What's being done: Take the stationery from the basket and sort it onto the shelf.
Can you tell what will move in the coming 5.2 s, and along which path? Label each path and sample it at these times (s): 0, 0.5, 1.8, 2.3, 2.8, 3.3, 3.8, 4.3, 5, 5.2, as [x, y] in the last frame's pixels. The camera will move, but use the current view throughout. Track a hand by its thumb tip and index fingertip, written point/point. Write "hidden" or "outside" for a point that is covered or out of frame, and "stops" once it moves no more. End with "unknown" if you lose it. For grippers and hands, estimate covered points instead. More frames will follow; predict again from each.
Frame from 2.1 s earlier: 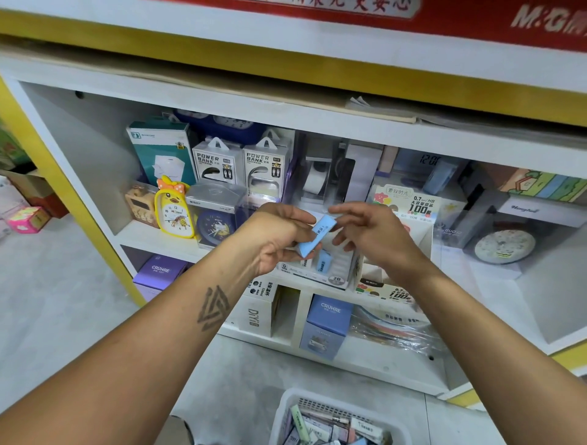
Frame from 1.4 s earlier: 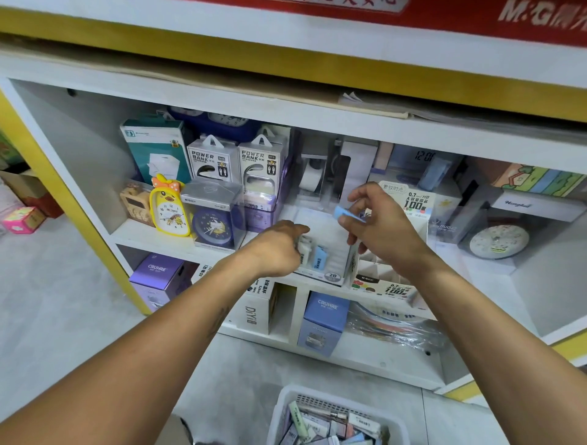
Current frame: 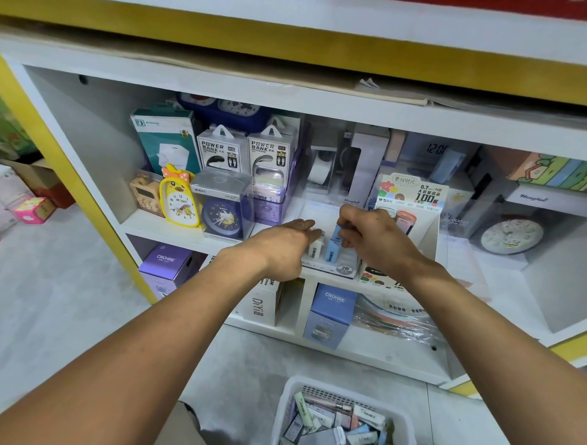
small white lead case: hidden hidden hidden hidden hidden hidden hidden outside [329, 421] [336, 412]
yellow-capped lead case: hidden hidden hidden hidden hidden hidden hidden hidden [379, 444] outside
left hand: [291, 254]/[324, 221] [291, 254]/[324, 222] [289, 256]/[322, 222] [305, 293]/[326, 280] outside outside/[329, 435] outside/[331, 440] outside outside outside/[345, 443]
right hand: [345, 229]/[346, 231] [341, 232]/[342, 232] [350, 228]/[335, 223] [353, 286]/[341, 285] outside outside outside/[366, 419] outside/[363, 441] outside [356, 444]/[366, 442]

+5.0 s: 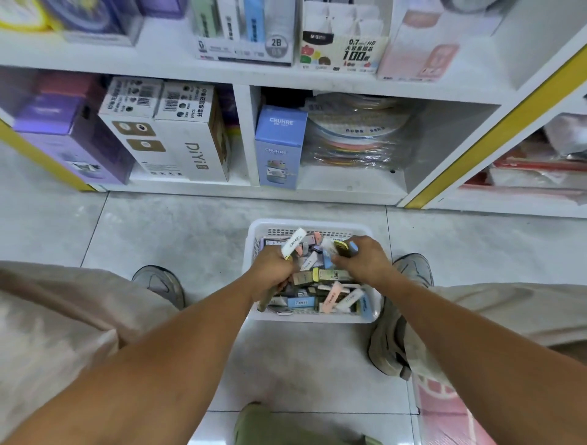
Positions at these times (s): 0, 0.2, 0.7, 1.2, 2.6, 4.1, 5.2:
small blue lead case: [353, 247] [351, 238] [333, 255] [354, 211] outside hidden [260, 15]
small white lead case: [293, 242] [299, 232] [301, 235] [310, 177] outside outside outside
yellow-capped lead case: [342, 249] [339, 258] [315, 272] [324, 217] outside outside outside
yellow-capped lead case: [269, 294] [284, 281] [292, 284] [285, 236] [142, 29] [151, 29] [134, 5]
pink-capped lead case: hidden hidden [312, 242] [317, 191] outside outside outside
left hand: [298, 268]/[298, 264] [312, 257]/[311, 254] [321, 261]/[321, 254] [322, 224]/[325, 205] outside outside outside
right hand: [331, 258]/[343, 258] [320, 252]/[330, 250] [319, 252]/[313, 260] [349, 226]/[341, 217] outside outside outside

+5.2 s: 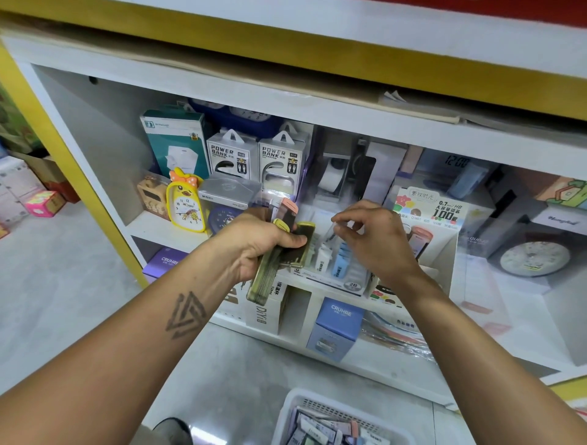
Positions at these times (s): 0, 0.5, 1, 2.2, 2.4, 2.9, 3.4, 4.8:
small white lead case: [329, 233] [325, 253] [325, 253] hidden hidden hidden hidden hidden
yellow-capped lead case: [298, 245] [297, 245] [307, 249] [461, 237] [456, 242] [441, 253] hidden hidden
yellow-capped lead case: [268, 266] [267, 267] [274, 270] [309, 270] [342, 278] [374, 289] [384, 277] [442, 251]
pink-capped lead case: [287, 213] [286, 211] [295, 217] [338, 215] [366, 226] [379, 234] [372, 225] [398, 256]
white-capped lead case: hidden hidden hidden [322, 209] [344, 220] [358, 227] [352, 221] [370, 249]
left hand: [307, 245]/[297, 222] [305, 246]/[296, 223] [314, 251]/[306, 231] [345, 243]/[337, 231] [393, 248]/[375, 246] [397, 262]/[396, 260] [413, 242]/[393, 240] [415, 247]/[412, 247]
right hand: [338, 224]/[333, 219] [332, 235]/[324, 224] [346, 233]/[330, 215] [471, 217]/[470, 208] [467, 229]/[466, 222] [447, 238]/[437, 232] [408, 242]/[406, 230] [458, 235]/[453, 227]

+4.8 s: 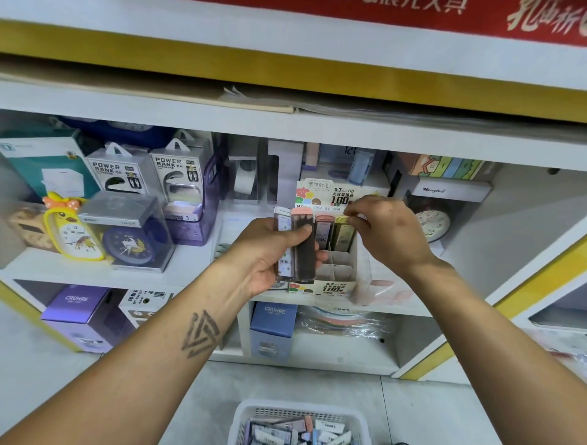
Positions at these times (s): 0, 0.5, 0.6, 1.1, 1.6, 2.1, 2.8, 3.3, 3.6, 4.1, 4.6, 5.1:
pink-capped lead case: [304, 246] [311, 240] [321, 233] [332, 225] [323, 234] stops
white-capped lead case: [284, 244] [290, 256] [276, 246] [276, 245] [291, 249] [313, 223] [303, 225] stops
left hand: [311, 235]/[312, 235] [304, 218]/[313, 236] [287, 217]/[297, 235] [277, 233]/[290, 237] [301, 239]/[303, 229] [292, 262]/[293, 253] [286, 304]/[289, 303] outside outside outside outside/[280, 433] outside/[291, 442]
right hand: [352, 216]/[348, 210] [329, 215]/[322, 208] [333, 205]/[334, 204] [339, 209]/[338, 203] [307, 211]/[303, 206] [318, 209]/[318, 201] [309, 264]/[294, 263] outside outside outside outside outside

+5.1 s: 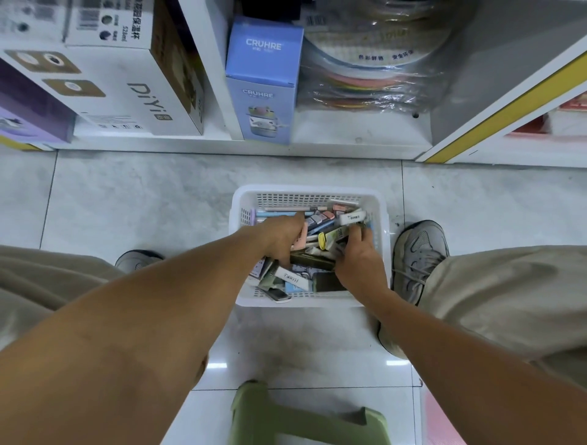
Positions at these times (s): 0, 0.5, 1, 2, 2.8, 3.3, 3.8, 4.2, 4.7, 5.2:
pink-capped lead case: hidden hidden hidden [343, 222] outside hidden outside hidden hidden hidden
yellow-capped lead case: [334, 237] [330, 238] [338, 238] [295, 263] [342, 191] outside outside outside hidden outside
bunch of pens and stationery: hidden [307, 240] [298, 249] [285, 227] [294, 77] outside outside outside outside outside
left hand: [290, 271]/[300, 223] [319, 262]/[308, 226] [313, 265]/[313, 231] [303, 264]/[303, 228] [346, 170]/[378, 105] outside outside outside outside outside
right hand: [343, 250]/[351, 232] [343, 261]/[340, 243] [344, 260]/[345, 239] [325, 228]/[344, 221] outside unknown

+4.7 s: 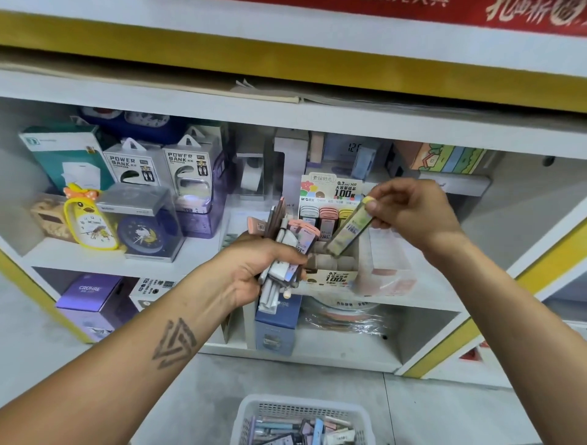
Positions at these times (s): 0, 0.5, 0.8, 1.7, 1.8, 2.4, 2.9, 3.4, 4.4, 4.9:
pink-capped lead case: [305, 239] [315, 239] [320, 237] [330, 219] [328, 225] [327, 225] [326, 226] hidden hidden hidden
pink-capped lead case: hidden hidden hidden [296, 246] [297, 248] [309, 253] [349, 218] [327, 235] [324, 240] [324, 240]
small pink lead case: [258, 227] [267, 225] [271, 225] [256, 223] [258, 224] [269, 228] [258, 227] [265, 229] [328, 172] [318, 221]
bunch of pens and stationery: [278, 257] [287, 255] [291, 255] [277, 254] [278, 255] [288, 259] [278, 257] [289, 259] [290, 276] [240, 241]
left hand: [306, 268]/[306, 252] [315, 269]/[314, 251] [319, 269]/[319, 249] [301, 262]/[300, 246] [304, 264]/[302, 247] [313, 270]/[316, 255] [300, 265]/[300, 259] [307, 272]/[308, 263] [310, 293]/[311, 277] [258, 249]/[258, 238]
right hand: [368, 208]/[368, 203] [361, 210]/[356, 208] [324, 222]/[326, 222] [341, 204]/[344, 200] [337, 211]/[340, 208] [317, 234]/[320, 226] [364, 198]/[361, 193] [350, 225]/[334, 221] [329, 183]/[324, 174] [324, 226]/[314, 213]

